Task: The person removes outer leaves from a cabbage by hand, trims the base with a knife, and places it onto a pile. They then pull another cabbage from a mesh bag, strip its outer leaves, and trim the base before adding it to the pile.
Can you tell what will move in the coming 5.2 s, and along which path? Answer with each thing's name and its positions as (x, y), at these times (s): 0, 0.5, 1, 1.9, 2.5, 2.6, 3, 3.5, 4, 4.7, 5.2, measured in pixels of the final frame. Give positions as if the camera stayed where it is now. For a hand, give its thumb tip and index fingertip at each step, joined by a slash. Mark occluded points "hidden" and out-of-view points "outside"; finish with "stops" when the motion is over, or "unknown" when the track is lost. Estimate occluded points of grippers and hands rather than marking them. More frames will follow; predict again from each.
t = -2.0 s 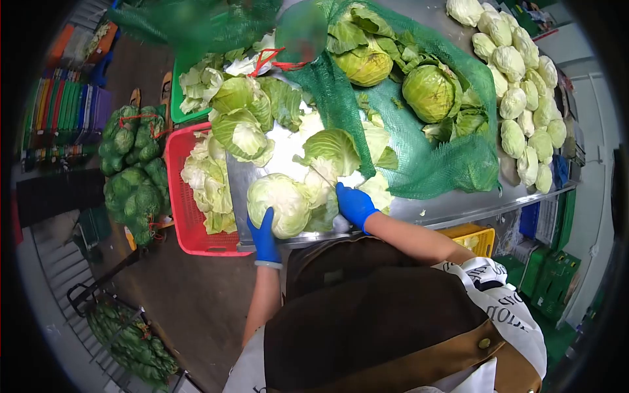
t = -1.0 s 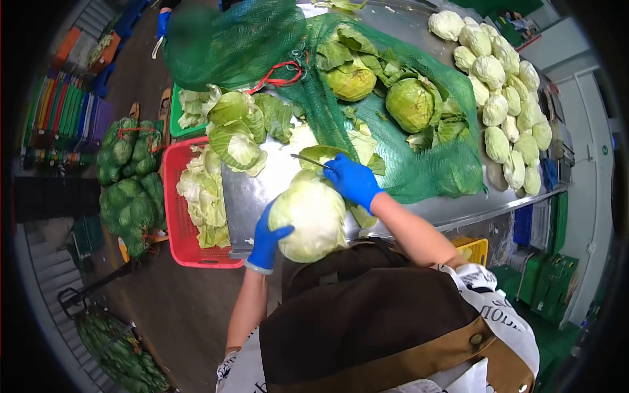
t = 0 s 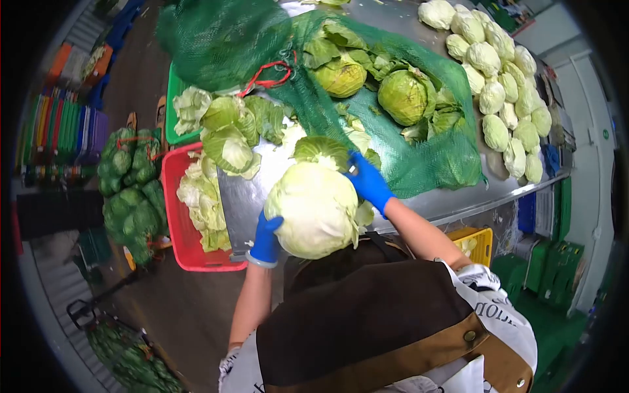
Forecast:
pale green cabbage: (313, 210) (323, 216) (334, 194) (300, 208) (298, 205) (297, 205) (298, 220) (315, 236) (293, 205) (313, 221) (316, 228)
curved knife: (348, 169) (351, 184) (341, 191) (327, 200) (328, 184) (323, 179) (335, 166) (340, 171) (345, 175) (341, 199) (343, 225)
left hand: (282, 219)/(284, 194) (305, 227)/(288, 198) (280, 217)/(278, 192) (285, 205)/(277, 196) (282, 202)/(278, 194) (285, 204)/(277, 195) (269, 233)/(272, 210) (294, 247)/(282, 201) (266, 221)/(266, 198) (297, 227)/(280, 196) (307, 234)/(293, 196)
right hand: (340, 173)/(343, 159) (353, 199)/(341, 188) (369, 177)/(341, 178) (339, 209)/(337, 201) (333, 191)/(334, 187) (329, 186)/(330, 184) (335, 179)/(334, 178) (332, 189)/(333, 177) (342, 185)/(337, 170) (335, 219)/(335, 212) (363, 233)/(355, 220)

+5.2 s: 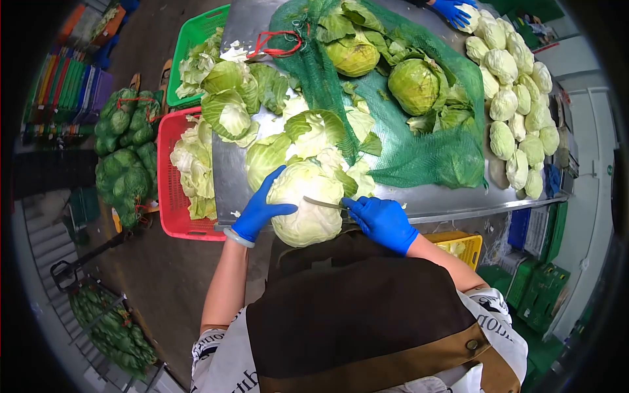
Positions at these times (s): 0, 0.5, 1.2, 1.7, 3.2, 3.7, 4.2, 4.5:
curved knife: (334, 205) (345, 194) (343, 150) (341, 159) (365, 152) (342, 163) stops
right hand: (354, 217)/(347, 202) (363, 204)/(355, 186) (333, 165)/(335, 156) (326, 180)/(326, 157) (355, 174)/(354, 160) (341, 195)/(333, 175) (347, 201)/(335, 178) (346, 203)/(335, 179)

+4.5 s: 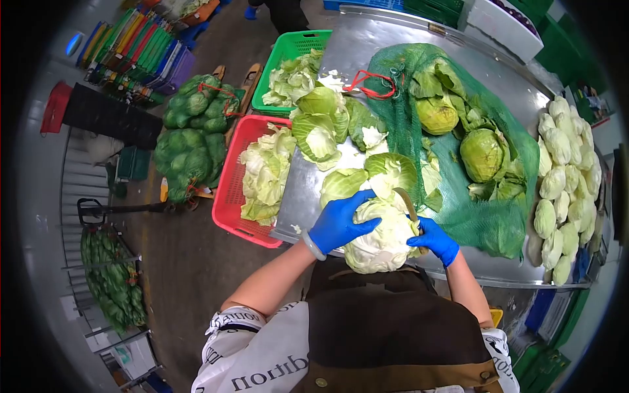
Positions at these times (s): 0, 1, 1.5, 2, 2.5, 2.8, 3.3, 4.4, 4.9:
pale green cabbage: (380, 235) (383, 241) (394, 240) (383, 245) (375, 190) (371, 189) (372, 177) (336, 176) (412, 212)
curved knife: (412, 211) (421, 220) (407, 207) (421, 197) (438, 185) (425, 200) (425, 184) (431, 207) (480, 253)
left hand: (372, 216)/(372, 194) (348, 197)/(344, 179) (390, 267)/(394, 222) (377, 259)/(373, 216) (356, 191)/(347, 158) (334, 176)/(342, 162) (331, 182)/(346, 165) (324, 191)/(356, 185) (366, 204)/(381, 189)
right hand: (405, 245)/(400, 222) (407, 260)/(403, 221) (402, 230)/(403, 217) (414, 224)/(418, 222) (418, 210)/(422, 187) (412, 211)/(419, 196) (410, 211)/(420, 183) (411, 214)/(425, 186) (428, 255)/(442, 221)

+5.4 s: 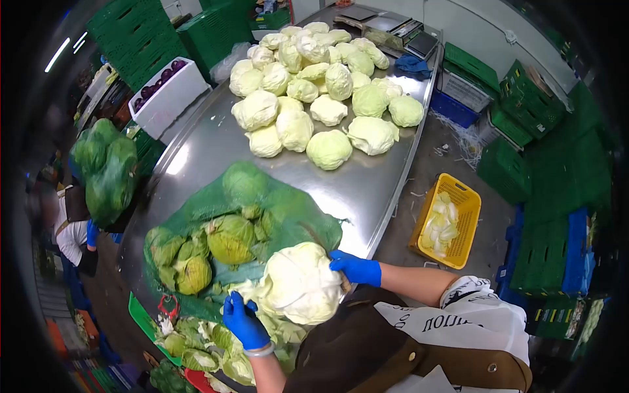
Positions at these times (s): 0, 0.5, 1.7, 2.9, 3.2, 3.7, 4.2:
pale green cabbage: (302, 283) (365, 126) hidden hidden hidden hidden hidden
curved knife: (344, 280) (382, 148) (247, 344) (215, 306) (247, 353) (260, 369) (253, 368)
leafy green cabbage: (191, 273) (191, 273) (191, 273) (207, 344) (242, 375) (248, 383) (242, 381)
bunch of loose cabbage leaves: (270, 334) (263, 333) (234, 378) (228, 388) stops
left hand: (232, 296)/(235, 293) (213, 288)/(217, 286) (235, 391)/(218, 390) (195, 354)/(193, 343) (237, 379)/(222, 373) (263, 384)/(234, 389) (257, 378)/(228, 383)
right hand: (324, 265)/(311, 265) (387, 119)/(373, 120) (259, 348)/(249, 348) (226, 329)/(209, 314) (260, 361)/(244, 360) (272, 373)/(259, 368) (265, 367)/(261, 364)

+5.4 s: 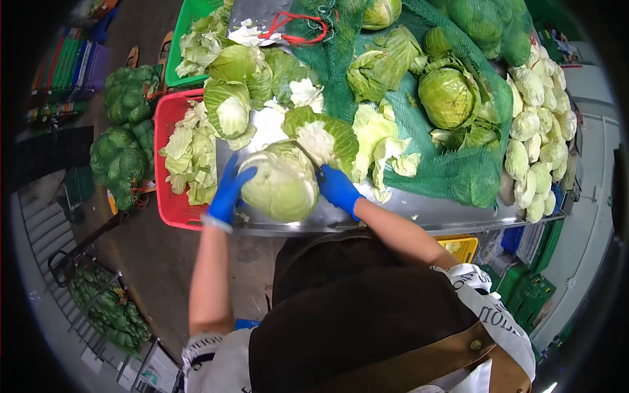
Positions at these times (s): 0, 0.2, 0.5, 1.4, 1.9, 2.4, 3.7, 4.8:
curved knife: (313, 162) (305, 174) (298, 164) (275, 132) (285, 175) (306, 143) (304, 183) (305, 167)
leafy green cabbage: (279, 184) (272, 200) (266, 196) (295, 203) (282, 200) (289, 201) (294, 206) (287, 193)
large green cabbage leaf: (324, 138) (324, 138) (324, 131) (365, 106) stops
left hand: (252, 169)/(238, 160) (260, 202)/(236, 193) (243, 207)/(245, 193) (291, 202)/(266, 179) (274, 197)/(256, 191) (281, 203)/(261, 183) (278, 197)/(268, 191) (274, 207)/(259, 201)
right hand: (320, 180)/(318, 175) (317, 192)/(313, 183) (343, 162)/(342, 155) (286, 149)/(280, 140) (301, 180)/(295, 166) (313, 153)/(311, 142) (314, 188)/(310, 174) (315, 176)/(312, 158)

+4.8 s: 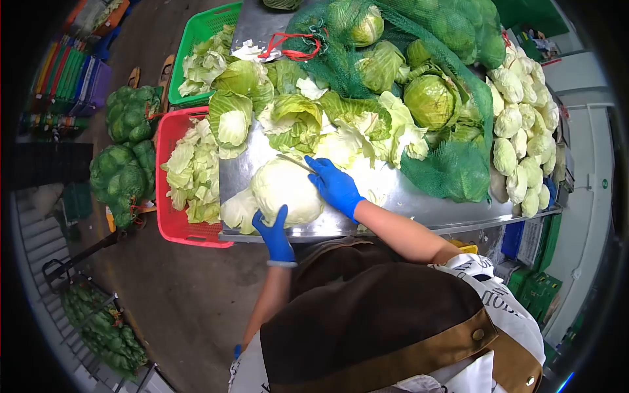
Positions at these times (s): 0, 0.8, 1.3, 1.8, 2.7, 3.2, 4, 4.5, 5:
curved knife: (305, 167) hidden hidden hidden (294, 163) (313, 154) (342, 140) (371, 142) (339, 195)
leafy green cabbage: (288, 193) (300, 200) (289, 202) (295, 191) (291, 198) (290, 200) (289, 202) (319, 172) (296, 189)
left hand: (276, 207)/(261, 204) (295, 202)/(266, 179) (276, 208)/(257, 195) (293, 203)/(258, 191) (280, 194)/(260, 193) (279, 199)/(258, 191) (260, 211)/(268, 196) (263, 205)/(256, 173) (296, 190)/(264, 180)
right hand: (314, 175)/(311, 159) (308, 178)/(314, 155) (327, 145)/(331, 133) (305, 151)/(306, 142) (306, 172)/(304, 165) (302, 187)/(303, 164) (344, 157)/(348, 144) (359, 173)/(348, 142) (343, 204)/(341, 195)

